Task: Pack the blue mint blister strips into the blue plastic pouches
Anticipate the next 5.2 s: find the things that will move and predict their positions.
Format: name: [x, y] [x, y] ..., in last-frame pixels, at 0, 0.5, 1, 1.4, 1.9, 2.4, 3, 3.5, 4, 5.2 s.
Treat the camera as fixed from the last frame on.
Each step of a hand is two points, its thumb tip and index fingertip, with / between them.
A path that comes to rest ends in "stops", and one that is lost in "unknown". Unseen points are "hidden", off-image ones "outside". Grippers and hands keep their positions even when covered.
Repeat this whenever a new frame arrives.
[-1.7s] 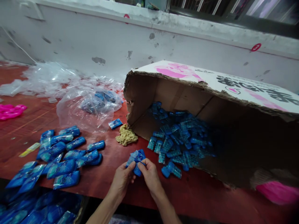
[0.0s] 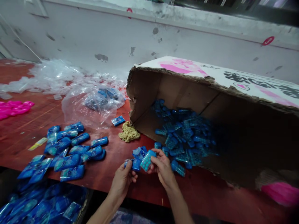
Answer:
blue printed plastic pouch: [135, 165] [132, 165] [131, 166] [131, 164] [131, 163] [132, 163] [130, 158] [129, 159] [132, 158] [141, 167]
blue mint blister strip: [148, 161] [148, 162] [147, 166] [147, 166] [147, 165] [144, 169] [140, 169] [140, 170] [141, 170] [146, 186]
left hand: [133, 160]/[133, 165] [131, 162]/[132, 164] [130, 163]/[131, 167] [130, 161]/[130, 165] [129, 161]/[131, 165] [132, 160]/[132, 162] [135, 161]/[137, 163] [136, 160]/[138, 161] [138, 160]/[141, 160] [146, 175]/[147, 176]
right hand: [151, 156]/[152, 151] [152, 159]/[153, 153] [152, 164]/[154, 158] [152, 165]/[157, 162] [151, 168]/[154, 162] [145, 173]/[149, 168] [142, 175]/[144, 171] [144, 173]/[146, 172] [143, 177]/[146, 175] [144, 159]/[145, 164]

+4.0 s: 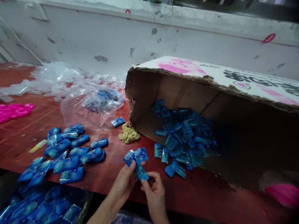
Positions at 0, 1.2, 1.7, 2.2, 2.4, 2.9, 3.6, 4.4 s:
blue printed plastic pouch: [131, 159] [141, 169] [140, 169] [132, 159] [131, 160] [134, 164] [134, 163] [140, 173]
blue mint blister strip: [141, 172] [145, 188] [146, 187] [141, 173] [141, 174] [141, 177] [142, 175] [141, 178]
left hand: [138, 162]/[141, 162] [145, 177]/[147, 178] [145, 177]/[148, 177] [137, 162]/[140, 166] [137, 163]/[140, 166] [137, 171]/[144, 166] [138, 166]/[142, 166] [138, 171]/[144, 168]
right hand: [143, 179]/[146, 177] [144, 160]/[145, 166] [144, 161]/[145, 168] [144, 174]/[145, 174] [144, 176]/[144, 174] [145, 182]/[148, 177] [144, 181]/[146, 174] [141, 190]/[149, 164]

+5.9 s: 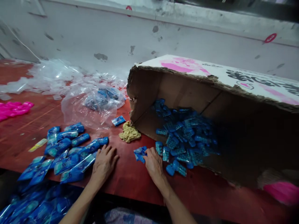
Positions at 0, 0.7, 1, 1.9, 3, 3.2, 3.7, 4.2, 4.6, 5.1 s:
blue printed plastic pouch: [140, 156] [136, 159] [136, 159] [140, 163] [140, 165] [140, 165] [140, 164] [141, 165] [142, 164] [145, 170]
blue mint blister strip: [180, 168] [180, 168] [180, 168] [180, 168] [157, 165] [155, 166] [148, 170] [144, 173] [145, 172] [146, 178]
left hand: [117, 155]/[116, 149] [139, 160]/[140, 162] [140, 159]/[139, 163] [141, 160]/[141, 165] [137, 162]/[139, 164] [137, 162]/[139, 166] [139, 161]/[142, 165] [138, 161]/[142, 165] [140, 162]/[144, 165] [142, 167]/[149, 168]
right hand: [145, 155]/[145, 154] [140, 159]/[140, 160] [141, 160]/[141, 164] [145, 160]/[141, 167] [164, 167]/[161, 156] [163, 169]/[161, 157] [148, 179]/[151, 164] [148, 177]/[150, 162] [148, 176]/[148, 166] [145, 186]/[152, 161]

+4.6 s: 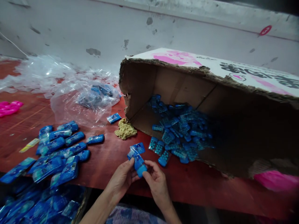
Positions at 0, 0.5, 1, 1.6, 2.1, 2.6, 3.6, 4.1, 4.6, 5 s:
blue printed plastic pouch: [137, 161] [140, 166] [142, 167] [96, 139] [98, 141] stops
blue mint blister strip: [141, 168] [141, 174] [144, 172] [96, 140] [98, 143] stops
blue printed plastic pouch: [138, 148] [138, 148] [138, 148] [137, 149] [136, 151] [134, 156] [138, 157] [136, 161] [135, 162] [133, 162]
blue mint blister strip: [153, 144] [153, 144] [153, 144] [153, 144] [153, 144] [153, 144] [153, 144] [147, 142] [148, 156] [148, 159]
left hand: [136, 159]/[139, 162] [138, 163]/[144, 164] [141, 166]/[147, 168] [79, 154]/[95, 146] [132, 160]/[132, 159] [136, 156]/[136, 158] [139, 156]/[139, 161] [134, 159]/[133, 164] stops
right hand: [144, 172]/[143, 163] [141, 182]/[148, 157] [147, 178]/[145, 158] [143, 155]/[139, 147] [143, 152]/[141, 153] [138, 160]/[137, 155] [142, 156]/[140, 163] [147, 144]/[148, 136] [149, 159]/[151, 147] [149, 164]/[152, 151]

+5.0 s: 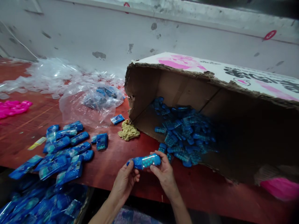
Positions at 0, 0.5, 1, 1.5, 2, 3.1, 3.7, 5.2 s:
blue printed plastic pouch: [136, 163] [133, 162] [133, 162] [133, 163] [141, 163] [142, 162] [142, 167] [141, 167]
blue mint blister strip: [151, 161] [150, 164] [147, 168] [141, 172] [144, 169] [145, 164] [144, 171] [144, 169]
left hand: [135, 161]/[135, 164] [133, 161]/[133, 165] [134, 160]/[133, 161] [137, 161]/[136, 165] [142, 163]/[146, 163] [142, 161]/[142, 163] [141, 166]/[146, 163] [142, 167]/[145, 166]
right hand: [152, 166]/[155, 153] [151, 171]/[155, 159] [148, 175]/[152, 165] [142, 179]/[143, 168] [146, 174]/[147, 168] [150, 171]/[150, 166] [146, 183]/[150, 157] [146, 177]/[145, 162]

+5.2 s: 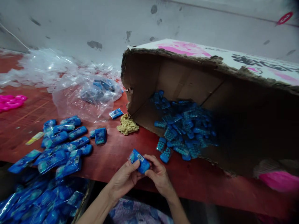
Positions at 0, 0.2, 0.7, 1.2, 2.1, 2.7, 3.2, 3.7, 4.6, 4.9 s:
left hand: [141, 161]/[144, 160] [142, 163]/[145, 163] [143, 157]/[149, 162] [137, 155]/[138, 151] [140, 160]/[142, 160] [144, 164]/[145, 165] [138, 156]/[138, 158] [135, 154]/[135, 157] [140, 165]/[143, 165] [142, 164]/[143, 165]
right hand: [145, 171]/[144, 157] [145, 172]/[144, 158] [147, 166]/[147, 156] [147, 165]/[148, 158] [141, 175]/[144, 159] [142, 176]/[143, 160] [146, 170]/[147, 159] [144, 169]/[145, 159] [142, 178]/[144, 160] [143, 177]/[144, 160]

